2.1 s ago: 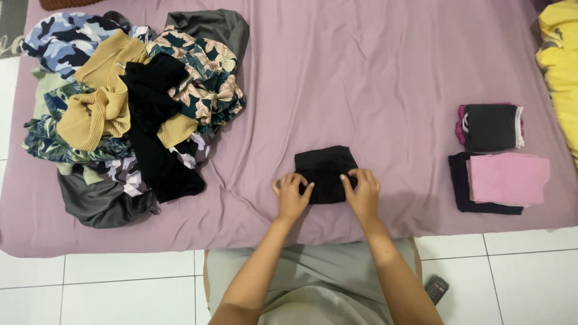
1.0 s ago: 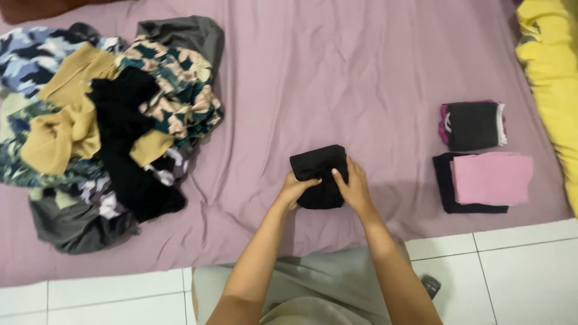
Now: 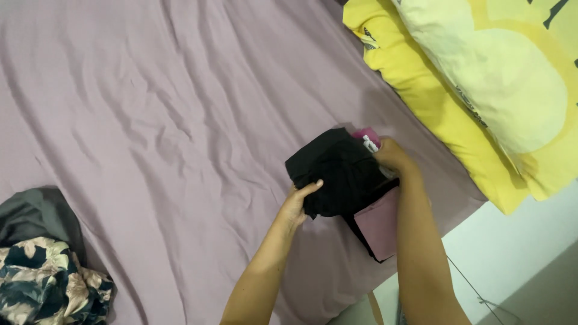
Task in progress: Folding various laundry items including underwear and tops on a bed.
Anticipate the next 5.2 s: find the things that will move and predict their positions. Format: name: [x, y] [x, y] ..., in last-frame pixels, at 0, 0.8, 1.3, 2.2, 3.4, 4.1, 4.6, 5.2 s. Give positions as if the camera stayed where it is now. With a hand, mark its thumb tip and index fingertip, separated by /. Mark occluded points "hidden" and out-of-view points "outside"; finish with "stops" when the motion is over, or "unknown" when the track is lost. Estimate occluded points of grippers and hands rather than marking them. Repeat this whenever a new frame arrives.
folded black underwear: [334, 173] [334, 153] [336, 203] stops
stack of folded gray and magenta underwear: [370, 144] [363, 159] [348, 149] [363, 184] stops
black top: outside outside outside outside [234, 301] [208, 293] [208, 293] [220, 280]
pile of unfolded mixed clothes: [45, 271] [45, 271] [45, 271] [45, 271] outside outside outside outside
left hand: [321, 182]/[324, 171] [346, 173]/[349, 164] [336, 168]/[324, 147] [131, 317]/[85, 320] outside outside/[9, 311] [3, 277]/[15, 275] [166, 280]/[133, 289]
right hand: [368, 157]/[366, 151] [364, 158]/[369, 135] [328, 151]/[350, 122] [170, 287]/[171, 255] [250, 272]/[246, 254] [28, 249]/[14, 237] [49, 253]/[29, 240] [224, 266]/[236, 222]

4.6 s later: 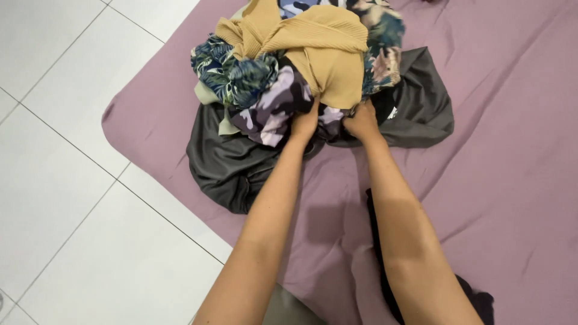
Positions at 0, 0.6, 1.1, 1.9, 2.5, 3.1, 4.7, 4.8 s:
black top: [397, 280] [424, 291] outside outside outside hidden outside outside
pile of unfolded mixed clothes: [303, 81] [277, 71] stops
left hand: [319, 96]/[304, 96] [393, 234]/[359, 203] outside/[491, 311] outside outside outside [503, 152]/outside [485, 217]/outside
right hand: [345, 116]/[349, 95] [423, 281]/[470, 272] outside/[500, 310] outside outside unknown

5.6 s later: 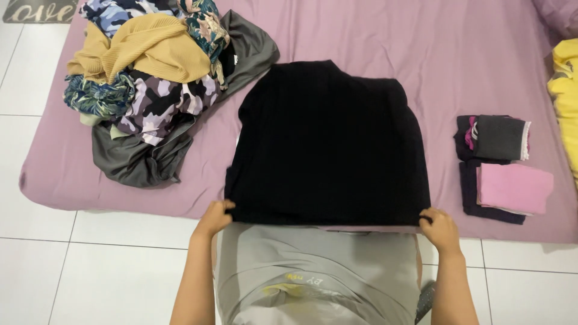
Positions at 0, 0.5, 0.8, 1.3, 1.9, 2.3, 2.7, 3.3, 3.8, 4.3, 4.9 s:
black top: [327, 149] [324, 150] [321, 156] [321, 155] [322, 145] [329, 152] [323, 156] [320, 159] [364, 38] [340, 82] [327, 129]
left hand: [227, 213]/[235, 203] [259, 143]/[231, 137] [248, 126]/[228, 130] [231, 109]/[219, 116] [275, 80]/[259, 69] [272, 70]/[269, 68] [301, 125]/[294, 105] [232, 122]/[225, 128] outside [227, 97]/[219, 95] [209, 176]/[206, 168]
right hand: [426, 217]/[422, 211] [385, 164]/[408, 153] [382, 141]/[409, 132] [406, 122]/[418, 128] [386, 91]/[390, 86] [400, 87]/[401, 84] [326, 134]/[329, 114] [401, 134]/[412, 138] [535, 23]/[531, 18] [446, 118]/[461, 116] [432, 179]/[443, 177]

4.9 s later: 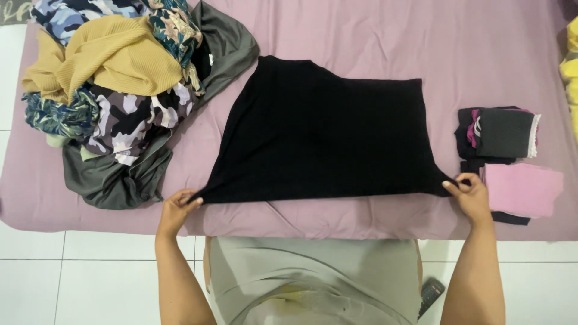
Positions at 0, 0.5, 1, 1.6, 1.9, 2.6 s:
left hand: [200, 198]/[197, 189] [315, 188]/[314, 165] [247, 165]/[227, 150] [311, 128]/[304, 104] [268, 100]/[244, 87] [243, 99]/[243, 95]
right hand: [445, 182]/[457, 179] [323, 185]/[324, 163] [409, 171]/[419, 153] [359, 130]/[364, 110] [409, 111]/[416, 86] [425, 112]/[420, 107]

